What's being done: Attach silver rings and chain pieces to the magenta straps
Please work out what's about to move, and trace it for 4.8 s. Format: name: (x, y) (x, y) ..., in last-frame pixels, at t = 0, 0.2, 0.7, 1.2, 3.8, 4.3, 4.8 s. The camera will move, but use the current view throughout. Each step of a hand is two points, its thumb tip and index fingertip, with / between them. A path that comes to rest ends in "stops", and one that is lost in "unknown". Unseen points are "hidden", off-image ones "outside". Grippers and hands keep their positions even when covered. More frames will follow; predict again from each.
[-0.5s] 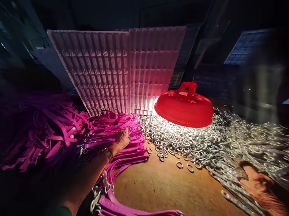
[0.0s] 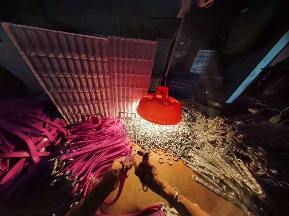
magenta strap: (122, 181) (121, 177) (119, 170) (125, 189) (138, 195) (138, 198) (128, 204)
silver chain piece: (138, 172) (132, 180) (123, 171) (133, 164) hidden hidden hidden
silver ring: hidden hidden hidden (148, 147) (148, 157) hidden hidden
right hand: (137, 164)/(134, 167) (136, 156)/(133, 161) (141, 131)/(138, 131) (149, 145)/(150, 150) (153, 157)/(148, 158) (151, 159)/(148, 160) outside

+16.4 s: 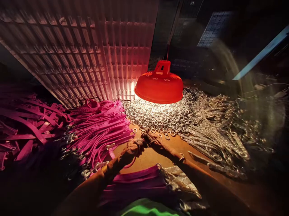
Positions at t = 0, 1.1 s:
magenta strap: (129, 165) (112, 179)
left hand: (144, 144)/(141, 149) (156, 190)/(149, 200)

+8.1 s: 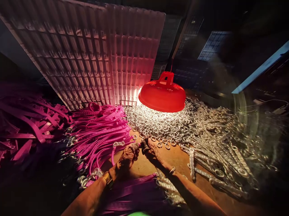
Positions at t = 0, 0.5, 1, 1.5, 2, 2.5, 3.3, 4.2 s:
magenta strap: (113, 159) (113, 161) (113, 159) (110, 159) (107, 191) (104, 188) (132, 184) hidden
left hand: (139, 146)/(138, 149) (139, 149)/(138, 153) (142, 150)/(139, 156) (143, 163)/(134, 170) (146, 203)/outside (150, 199)/(142, 210) (113, 195)/(104, 206) (108, 145)/(114, 133)
right hand: (143, 141)/(144, 146) (137, 144)/(137, 142) (140, 147)/(142, 149) (141, 177)/(138, 167) (145, 211)/(149, 214) outside/(148, 208) (165, 190)/(161, 186) unknown

